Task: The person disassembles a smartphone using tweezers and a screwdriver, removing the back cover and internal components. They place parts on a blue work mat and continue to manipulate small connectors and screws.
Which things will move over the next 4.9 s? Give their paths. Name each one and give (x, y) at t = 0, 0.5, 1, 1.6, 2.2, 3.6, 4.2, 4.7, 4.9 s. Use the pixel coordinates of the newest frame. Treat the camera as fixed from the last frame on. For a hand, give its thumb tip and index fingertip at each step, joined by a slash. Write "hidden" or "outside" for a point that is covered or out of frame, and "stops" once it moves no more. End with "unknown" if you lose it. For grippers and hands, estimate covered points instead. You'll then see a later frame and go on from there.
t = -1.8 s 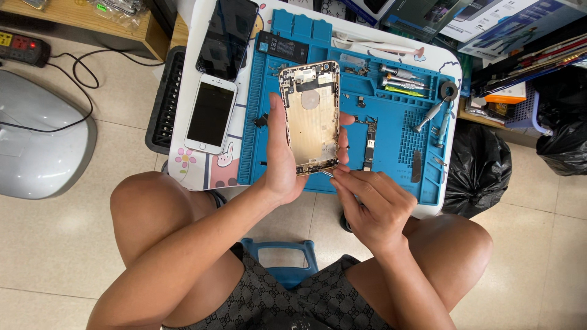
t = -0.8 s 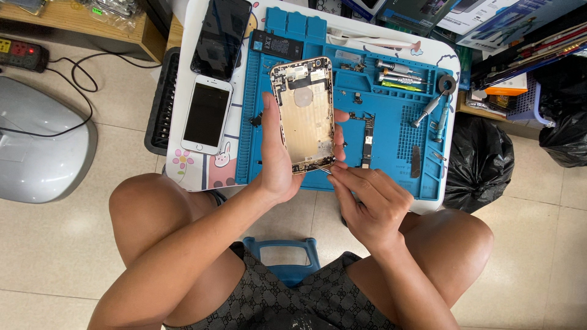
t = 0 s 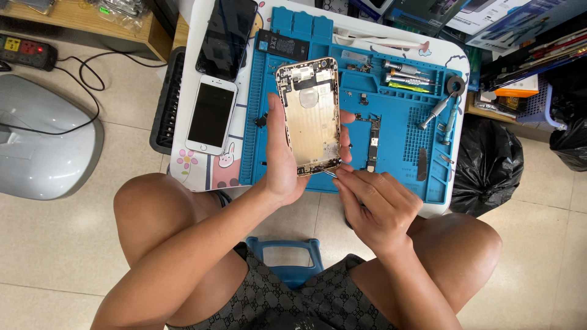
gold phone back housing: (310, 116) (310, 116) (309, 115) (307, 116) (308, 115) (327, 157) (333, 162) (342, 173) (347, 181)
curved metal tweezers: (348, 184) (344, 184) (345, 184) (344, 183) (344, 180) (382, 172) (397, 189) (390, 192) (376, 198)
left hand: (267, 99)/(353, 116) (266, 99)/(349, 114) (264, 99)/(351, 114) (266, 99)/(350, 119) (269, 99)/(350, 119) (298, 132)/(349, 138) (304, 142)/(363, 148) (312, 149)/(371, 162) (323, 156)/(373, 170)
right hand: (339, 173)/(336, 175) (339, 171)/(331, 174) (338, 176)/(336, 176) (335, 178)/(337, 174) (334, 175)/(339, 172) (372, 164)/(373, 157) (384, 182)/(389, 171) (378, 184)/(386, 178) (368, 189)/(371, 188)

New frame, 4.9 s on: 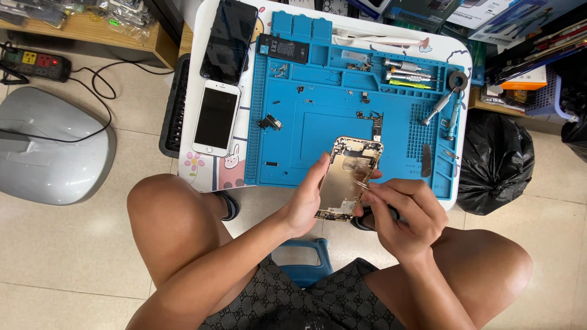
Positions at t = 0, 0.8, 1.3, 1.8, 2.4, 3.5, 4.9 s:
gold phone back housing: (348, 179) (352, 192) (350, 191) (348, 181) (342, 161) (300, 138) (337, 128)
curved metal tweezers: (376, 194) (374, 186) (371, 183) (412, 166) (389, 175) (404, 139) hidden
left hand: (324, 155)/(374, 167) (341, 178)/(355, 167) (333, 176)/(343, 164) (330, 167)/(357, 158) (318, 159)/(321, 142) (324, 155)/(318, 146) (315, 130)/(335, 125)
right hand: (368, 186)/(371, 184) (374, 174)/(367, 182) (369, 173)/(362, 180) (421, 164)/(404, 145) (362, 165)/(357, 165) (405, 134)/(407, 136) (368, 126)/(368, 122)

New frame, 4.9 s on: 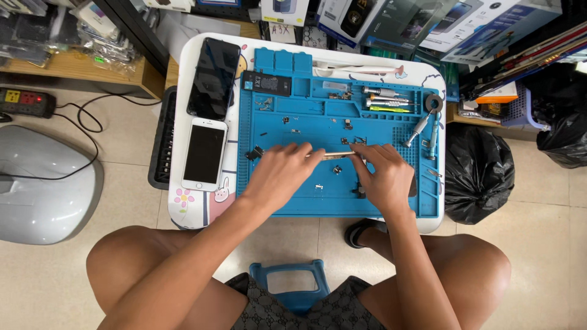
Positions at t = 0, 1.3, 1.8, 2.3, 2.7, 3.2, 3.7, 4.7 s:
gold phone back housing: (323, 156) (310, 126) (247, 84) (280, 100) (319, 153) (327, 160) (320, 160) (313, 161)
left hand: (302, 160)/(321, 154) (293, 128)/(311, 124) (212, 101)/(232, 73) (245, 112)/(263, 87) (288, 149)/(312, 144) (304, 159)/(321, 155) (233, 153)/(241, 154) (251, 178)/(248, 173)
right hand: (352, 152)/(352, 148) (292, 191)/(301, 199) (274, 166)/(263, 183) (261, 174)/(270, 184) (379, 140)/(382, 134) (349, 159)/(344, 151) (348, 153)/(340, 148) (342, 148)/(330, 149)

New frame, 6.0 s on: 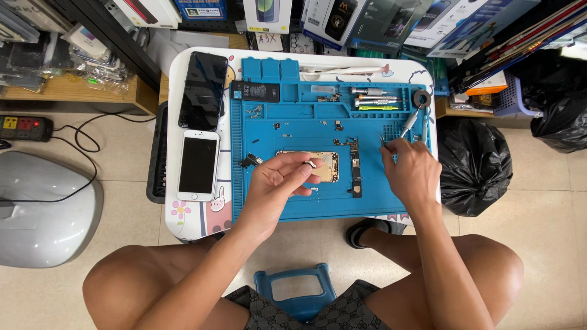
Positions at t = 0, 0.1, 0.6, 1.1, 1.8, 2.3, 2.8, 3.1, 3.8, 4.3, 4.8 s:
curved metal tweezers: (389, 153) (391, 140) (366, 177) (362, 172) (362, 174) (358, 173) (352, 172) (366, 169) (369, 169) (364, 173) (364, 179)
small silver and black phone component: (310, 164) (315, 164) (333, 164) (334, 159) (334, 164) (333, 163) (328, 160) (322, 151) (333, 162) (334, 166) (335, 174)
left hand: (309, 170)/(312, 155) (314, 172)/(317, 158) (331, 171)/(336, 158) (332, 163)/(337, 155) (333, 168)/(334, 160) (332, 168)/(335, 157) (325, 163)/(329, 155) (321, 158)/(325, 151) (331, 167)/(338, 154) (332, 170)/(340, 158) (332, 177)/(342, 166)
right hand: (385, 151)/(392, 152) (388, 139)/(391, 143) (363, 178)/(361, 165) (358, 171)/(359, 164) (356, 171)/(356, 165) (349, 167)/(348, 165) (345, 167)/(344, 164) (356, 166)/(359, 161) (356, 161)/(348, 163) (351, 169)/(344, 173) (352, 178)/(349, 181)

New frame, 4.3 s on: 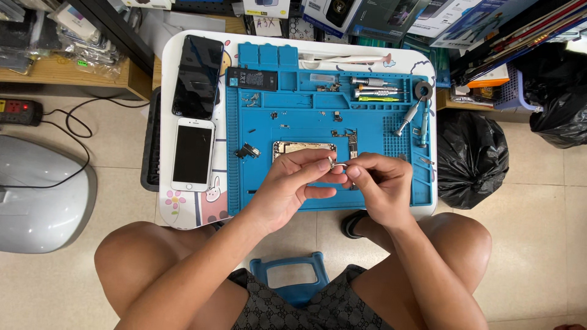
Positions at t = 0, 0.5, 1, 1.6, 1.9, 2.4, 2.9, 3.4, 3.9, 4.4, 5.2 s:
curved metal tweezers: (361, 170) (361, 176) (353, 161) (265, 180) (262, 184) (318, 174) (365, 186) (376, 180) (366, 179) (359, 178) (362, 192)
small silver and black phone component: (331, 162) (333, 171) (289, 145) (197, 120) (206, 130) (263, 153) (322, 174) (338, 173) (340, 174) (334, 174) (333, 179)
left hand: (329, 166)/(337, 154) (328, 174)/(339, 162) (285, 152)/(294, 136) (193, 128)/(197, 109) (202, 137)/(206, 118) (259, 160)/(267, 144) (322, 177)/(327, 168) (336, 175)/(341, 166) (338, 177)/(339, 163) (336, 182)/(333, 168) (331, 182)/(327, 174)
right hand: (348, 165)/(341, 169) (349, 174)/(346, 177) (341, 157)/(334, 161) (257, 173)/(256, 176) (257, 182)/(260, 181) (308, 171)/(308, 167) (353, 187)/(352, 177) (362, 178)/(362, 172) (352, 177)/(351, 169) (344, 177)/(345, 175) (341, 185)/(337, 176)

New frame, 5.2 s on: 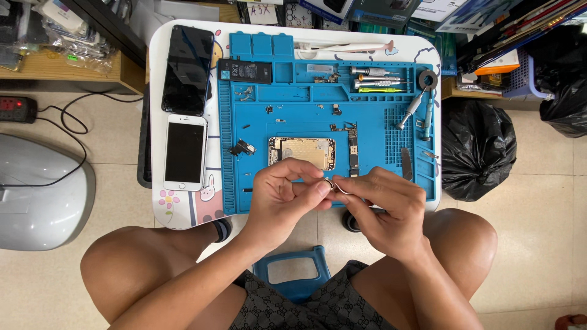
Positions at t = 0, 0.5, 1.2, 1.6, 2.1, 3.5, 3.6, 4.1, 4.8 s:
small silver and black phone component: (328, 183) (322, 173) (325, 178) (320, 176) (318, 179) (316, 176) (317, 175) (321, 178) (316, 176)
left hand: (326, 187)/(323, 178) (319, 173)/(322, 161) (324, 181)/(328, 168) (319, 179)/(324, 167) (317, 180)/(324, 169) (312, 177)/(322, 165) (315, 179)/(323, 166) (318, 181)/(326, 170) (313, 179)/(321, 168)

